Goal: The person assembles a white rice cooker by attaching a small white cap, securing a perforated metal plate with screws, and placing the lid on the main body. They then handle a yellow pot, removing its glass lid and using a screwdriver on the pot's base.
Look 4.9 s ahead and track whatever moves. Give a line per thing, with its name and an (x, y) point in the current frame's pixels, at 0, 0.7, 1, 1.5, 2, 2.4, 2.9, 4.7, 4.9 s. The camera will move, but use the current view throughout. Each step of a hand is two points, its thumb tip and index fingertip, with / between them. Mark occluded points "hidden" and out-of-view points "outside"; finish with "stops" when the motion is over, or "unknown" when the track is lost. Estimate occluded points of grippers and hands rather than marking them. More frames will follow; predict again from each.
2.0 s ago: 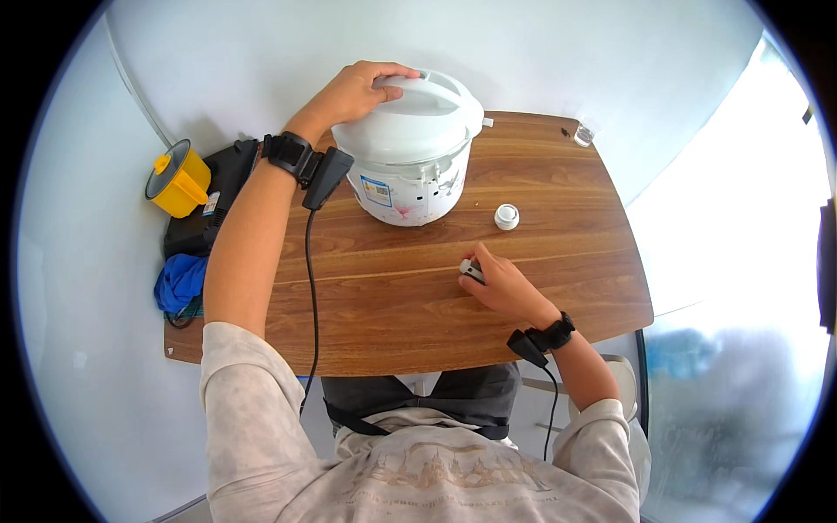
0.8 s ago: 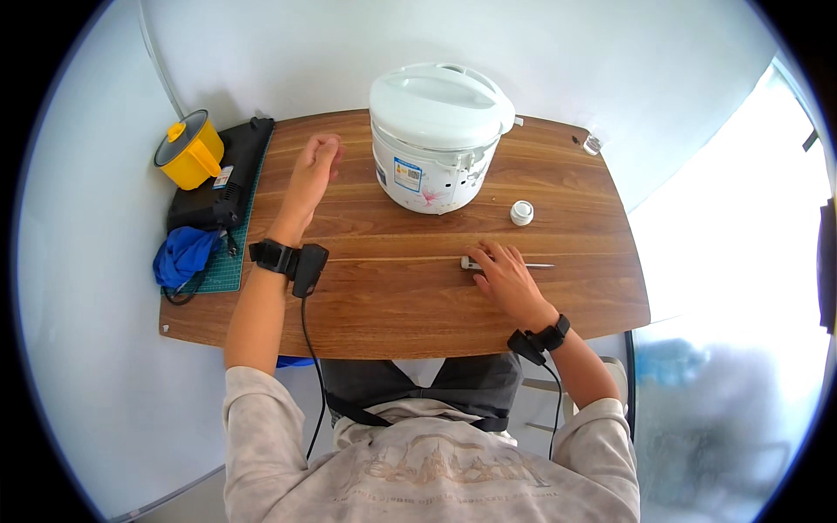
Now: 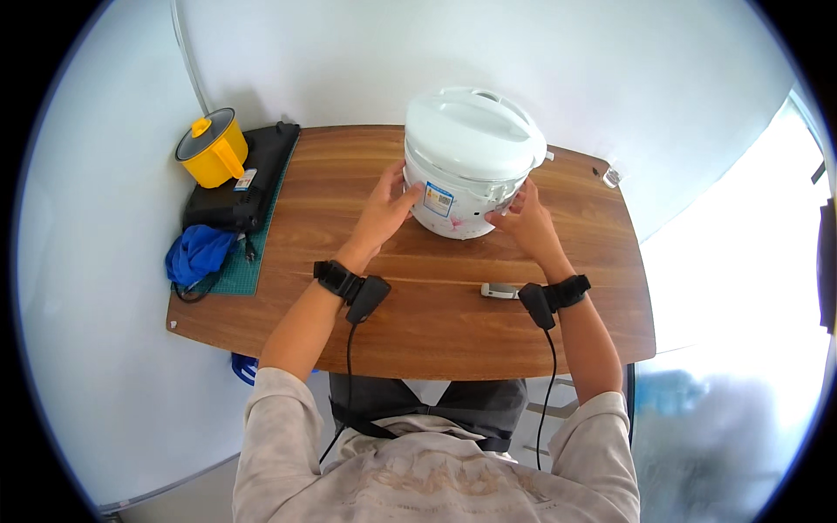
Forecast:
white rice cooker: (468, 163) (469, 155) stops
yellow electric pot: (217, 154) (217, 154) (217, 154) (217, 154) (217, 154) (217, 154) (219, 157) (403, 295) (404, 294)
glass lid with yellow knob: (204, 132) (204, 132) (204, 132) (204, 132) (204, 132) (204, 132) (204, 132) (406, 293) (406, 293)
left hand: (422, 182)/(406, 163) (427, 171)/(414, 151) (432, 166)/(417, 145) (434, 163)/(419, 145) (319, 216)/(328, 221) (222, 243)/(231, 242) (214, 195)/(218, 191) (334, 341)/(353, 331) (333, 341)/(350, 327)
right hand: (485, 217)/(521, 177) (489, 198)/(518, 161) (491, 191)/(518, 157) (499, 188)/(523, 164) (381, 224)/(391, 226) (253, 228)/(257, 230) (226, 202)/(222, 179) (500, 353)/(493, 332) (494, 350)/(487, 328)

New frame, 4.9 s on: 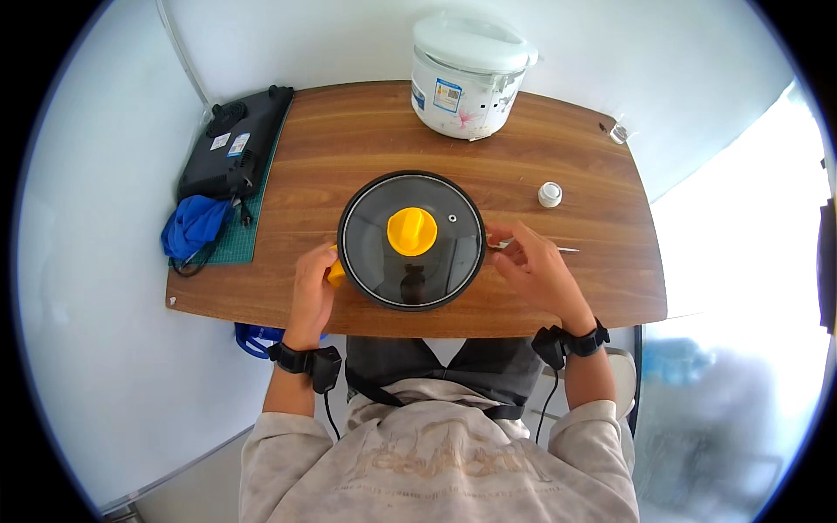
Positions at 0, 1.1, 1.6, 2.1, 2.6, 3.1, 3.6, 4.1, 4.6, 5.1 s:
yellow electric pot: (411, 243) (412, 248) (414, 248) (415, 244) (359, 209) (352, 197) (369, 206) (383, 212) (406, 224) (420, 225)
glass lid with yellow knob: (412, 237) (414, 240) (434, 194) (535, 172) (525, 182) (506, 186) (494, 189) stops
left hand: (323, 252)/(343, 242) (332, 257)/(346, 247) (331, 255)/(352, 248) (338, 250)/(353, 250) (275, 229)/(311, 226) (286, 230)/(312, 222) (309, 249)/(327, 243) (324, 252)/(341, 245) (345, 255)/(366, 251) (361, 255)/(377, 253)
right hand: (500, 259)/(491, 232) (413, 249)/(407, 215) (458, 171)/(453, 162) (560, 149)/(546, 162) (538, 163)/(543, 168) (510, 174)/(523, 173) (496, 180)/(506, 177) (488, 183)/(500, 178) (469, 258)/(463, 174) (480, 274)/(480, 180)

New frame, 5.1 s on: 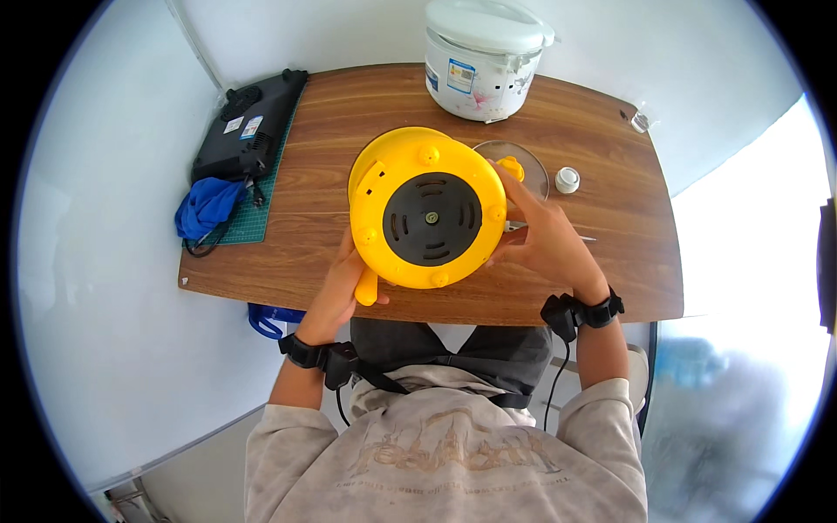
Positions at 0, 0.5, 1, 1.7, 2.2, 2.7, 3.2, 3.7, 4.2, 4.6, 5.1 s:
gray and white screwdriver: (517, 228) (517, 228) (517, 228) (533, 229) (576, 183) (479, 154) (469, 155) (468, 155) (459, 162) (447, 164) (429, 170)
yellow electric pot: (428, 208) (430, 226) (433, 233) (435, 232) (435, 232) (439, 233) (440, 233) (438, 234) (436, 235) (438, 238) (443, 238)
left hand: (367, 238)/(385, 235) (395, 273)/(395, 268) (387, 270)/(387, 278) (366, 219)/(367, 200) (417, 242)/(417, 204) (436, 246)/(431, 209) (436, 246)/(436, 219) (436, 247)/(434, 223) (437, 245)/(433, 221) (440, 224)/(434, 203) (440, 223)/(439, 212)
right hand: (488, 260)/(490, 163) (487, 271)/(489, 189) (483, 271)/(482, 196) (547, 242)/(546, 222) (573, 216)/(581, 194) (459, 182)/(471, 147) (436, 184)/(466, 124) (430, 187)/(465, 123) (419, 196)/(453, 158) (417, 201)/(446, 171) (431, 148)/(457, 112)

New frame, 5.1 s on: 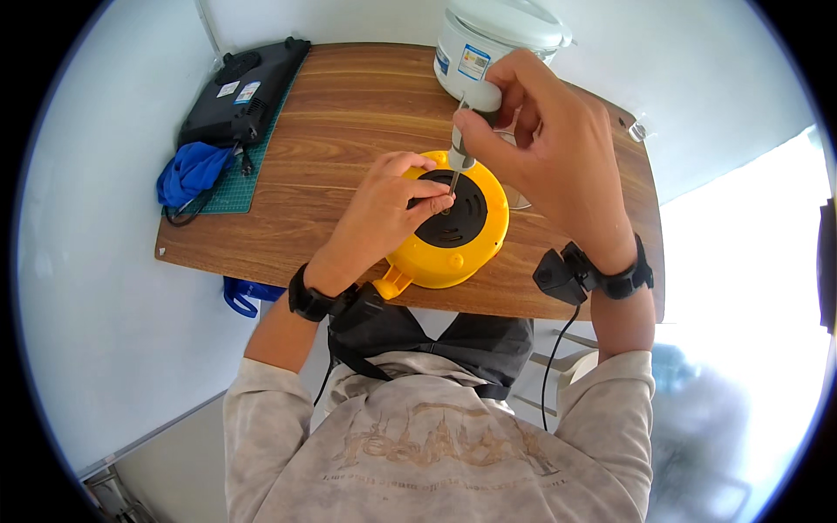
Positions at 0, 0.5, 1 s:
left hand: (444, 206)/(442, 194) (438, 227)/(437, 209) (428, 239)/(435, 212)
right hand: (461, 124)/(491, 93) (445, 115)/(504, 105) (442, 142)/(481, 120)

